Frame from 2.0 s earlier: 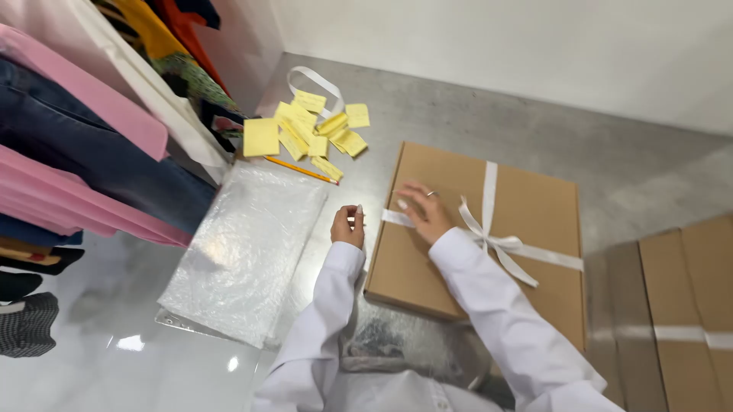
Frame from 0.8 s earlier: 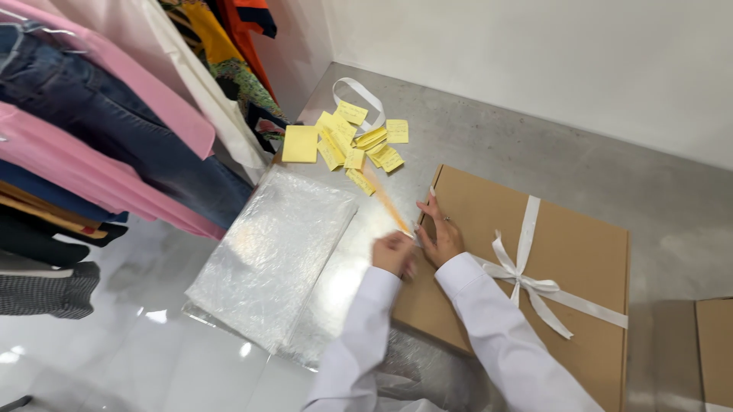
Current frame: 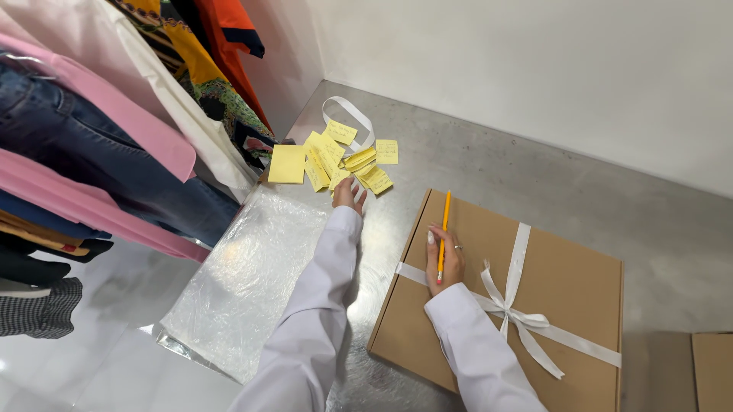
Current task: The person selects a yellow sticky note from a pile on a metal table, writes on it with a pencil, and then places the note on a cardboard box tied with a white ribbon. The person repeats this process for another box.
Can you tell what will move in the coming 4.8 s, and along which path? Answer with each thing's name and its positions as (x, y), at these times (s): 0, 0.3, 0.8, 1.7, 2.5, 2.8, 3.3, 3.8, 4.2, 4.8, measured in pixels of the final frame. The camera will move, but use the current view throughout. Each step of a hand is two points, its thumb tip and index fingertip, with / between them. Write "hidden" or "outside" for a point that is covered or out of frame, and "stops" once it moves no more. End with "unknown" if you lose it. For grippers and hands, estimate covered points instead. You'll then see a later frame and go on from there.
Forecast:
yellow pencil: (443, 235) (444, 236) (445, 236) (444, 238) (461, 250) (461, 248) (464, 246) (465, 250) stops
narrow folded yellow note: (353, 204) (353, 204) (353, 204) (353, 204) (353, 204) (353, 204) (353, 204) (382, 202) (346, 171) (342, 172)
small square yellow note: (339, 179) (340, 177) (346, 177) (349, 176) (385, 186) (397, 188) (360, 184) stops
left hand: (353, 177)/(348, 178) (349, 175)/(345, 180) (338, 180)/(333, 188) (354, 176)/(354, 184) (389, 206)/(387, 199) (394, 193)/(391, 188) (356, 200)/(352, 191) (388, 214)/(384, 211) (347, 196)/(338, 174) (355, 189)/(353, 185)
right hand: (431, 238)/(428, 229) (432, 236)/(430, 227) (436, 237)/(432, 230) (433, 238)/(430, 232) (449, 247)/(447, 242) (445, 246)/(443, 242) (453, 243)/(450, 240) (454, 247)/(451, 243) (456, 248)/(453, 244) (460, 250)/(459, 245)

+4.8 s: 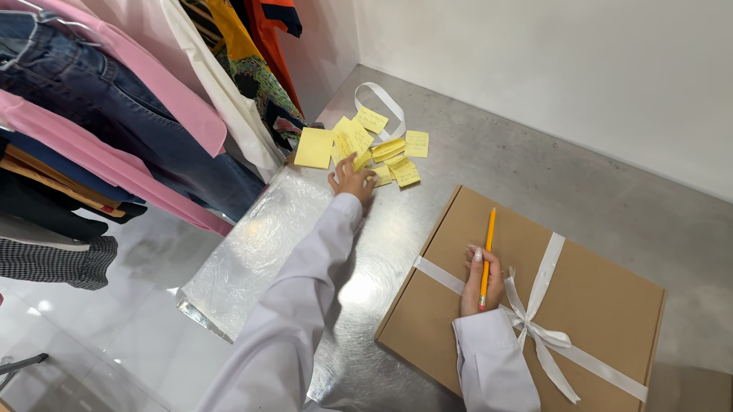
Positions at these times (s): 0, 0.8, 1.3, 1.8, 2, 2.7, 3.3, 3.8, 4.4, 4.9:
yellow pencil: (487, 259) (480, 257) (478, 252) (478, 253) (479, 252) (481, 249) (478, 257) (468, 256) stops
folded yellow note: hidden hidden hidden hidden hidden (404, 138) (377, 194) (388, 146) (376, 145) (376, 145)
left hand: (376, 179)/(374, 175) (384, 162)/(380, 153) (385, 146)/(382, 147) (386, 147)/(385, 144) (387, 149)/(386, 143) (400, 148)/(393, 135) (375, 198)/(370, 180) (382, 150)/(380, 144) (350, 161)/(345, 163) (344, 157)/(341, 160)
right hand: (477, 254)/(476, 249) (470, 253)/(467, 248) (470, 247)/(466, 243) (469, 248)/(466, 243) (470, 248)/(466, 243) (473, 245)/(469, 242) (467, 251)/(463, 249) (457, 250)/(454, 248) (460, 247)/(458, 243) (462, 245)/(460, 242)

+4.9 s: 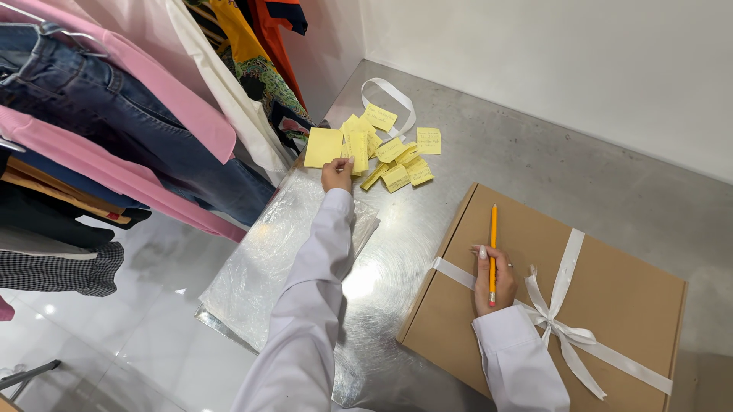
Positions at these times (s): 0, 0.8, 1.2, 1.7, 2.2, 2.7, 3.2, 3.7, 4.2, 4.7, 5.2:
yellow pencil: (493, 255) (479, 228) (484, 221) (481, 223) (478, 229) (477, 229) (439, 165) (438, 153) stops
long yellow note strip: (357, 151) (417, 186) (430, 212) (430, 223) (433, 233) (420, 234) (374, 161) (389, 124) stops
short folded yellow note: hidden (427, 193) (456, 216) (453, 219) (451, 224) (450, 225) (412, 169) (413, 160) (413, 181) (413, 202) (413, 202)
handwritten yellow note strip: hidden (360, 131) (360, 131) (360, 131) (360, 131) (360, 131) (360, 131) (360, 131) (372, 119) (399, 159) (396, 144)
left hand: (353, 158)/(350, 161) (409, 204)/(406, 203) (424, 224)/(424, 214) (417, 227)/(413, 223) (424, 235)/(411, 228) (415, 236)/(402, 226) (377, 173)/(371, 168) (357, 139)/(345, 119) (363, 123)/(358, 119) (374, 174)/(379, 173) (400, 196)/(392, 187)
right hand: (485, 251)/(481, 246) (449, 237)/(456, 238) (451, 217)/(469, 228) (453, 221)/(466, 232) (451, 227)/(462, 237) (451, 228)/(462, 238) (414, 177)/(424, 175) (411, 166)/(423, 163) (412, 157)/(423, 159) stops

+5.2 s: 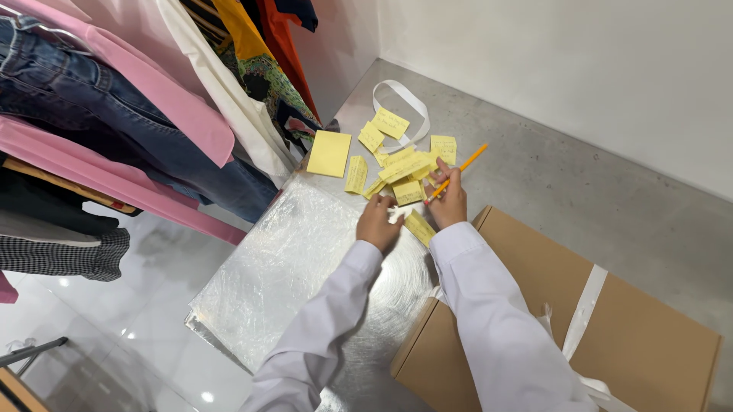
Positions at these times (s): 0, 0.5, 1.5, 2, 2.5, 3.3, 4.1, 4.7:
yellow pencil: (456, 174) (463, 176) (462, 177) (461, 175) (463, 176) (463, 175) (458, 178) (477, 252)
short folded yellow note: (419, 228) (423, 228) (428, 191) stops
long yellow note strip: (371, 136) (371, 136) (371, 141) (371, 143) (374, 131) (415, 167) (397, 170) (389, 239)
left hand: (406, 219)/(398, 208) (414, 227)/(404, 220) (394, 139)/(366, 115) (378, 141)/(359, 126) (363, 143)/(363, 139) (397, 179)/(395, 175) (365, 180)/(373, 171) (372, 235)/(365, 201)
right hand: (424, 181)/(439, 182) (435, 181)/(447, 181) (434, 179)/(445, 181) (432, 179)/(444, 181) (433, 181)/(445, 182) (429, 180)/(444, 183) (431, 184)/(439, 194) (430, 255)/(445, 269)

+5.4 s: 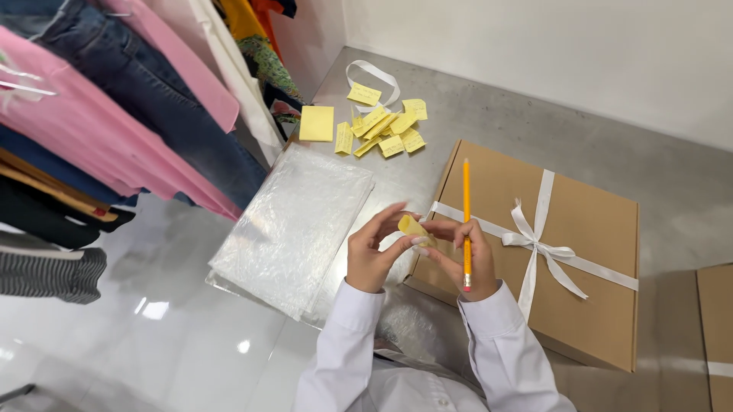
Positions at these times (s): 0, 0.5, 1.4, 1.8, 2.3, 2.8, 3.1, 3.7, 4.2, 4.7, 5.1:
yellow pencil: (466, 224) (435, 223) (416, 125) (435, 124) (435, 127) (437, 128) (436, 128) (439, 122) (439, 133) (437, 129) (417, 140)
yellow sticky note pad: (316, 124) (316, 124) (316, 124) (316, 124) (316, 124) (316, 124) (316, 124) (317, 121) (315, 124) (310, 103) (317, 168)
long yellow note strip: (415, 230) (400, 228) (376, 130) (375, 110) (371, 116) (371, 116) (371, 116) hidden hidden hidden hidden
left hand: (424, 240)/(405, 202) (387, 225)/(385, 218) (371, 149)/(366, 139) (372, 123)/(365, 118) (364, 112)/(365, 98) (358, 93)/(360, 92) (360, 79)/(358, 80) (331, 131)/(299, 114) (325, 136)/(299, 118) (309, 91)/(313, 100) (300, 160)/(323, 157)
right hand: (420, 251)/(453, 245) (402, 240)/(429, 241) (407, 120)/(406, 131) (448, 113)/(429, 121) (448, 116)/(429, 123) (450, 118)/(430, 124) (449, 118)/(430, 124) (463, 117)/(435, 112) (445, 125)/(437, 126) (443, 123)/(435, 122) (397, 146)/(411, 143)

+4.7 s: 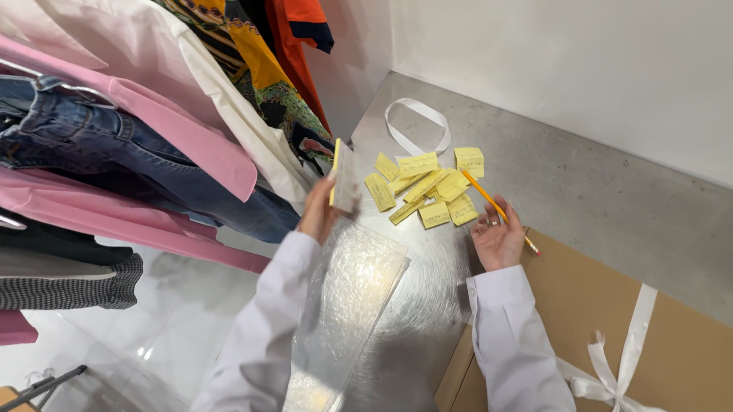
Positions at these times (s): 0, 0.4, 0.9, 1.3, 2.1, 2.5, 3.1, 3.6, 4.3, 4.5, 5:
yellow pencil: (499, 211) (471, 217) (457, 205) (465, 192) (413, 216) (409, 361) outside outside outside outside outside
yellow sticky note pad: (341, 175) (344, 243) (347, 244) (347, 245) (333, 260) (379, 328) outside outside outside stops
left hand: (339, 173)/(345, 173) (325, 242)/(353, 232) (329, 242)/(357, 232) (328, 244)/(357, 235) (311, 262)/(332, 256) (373, 320)/(384, 292) (478, 404)/(477, 385) (497, 410)/(501, 392) outside/(495, 379) outside/(496, 376) (497, 409)/(488, 366)
right hand: (508, 204)/(497, 199) (444, 220)/(462, 218) (440, 217)/(450, 208) (443, 205)/(453, 197) (384, 226)/(401, 218) (360, 383)/(402, 362) outside outside outside outside outside

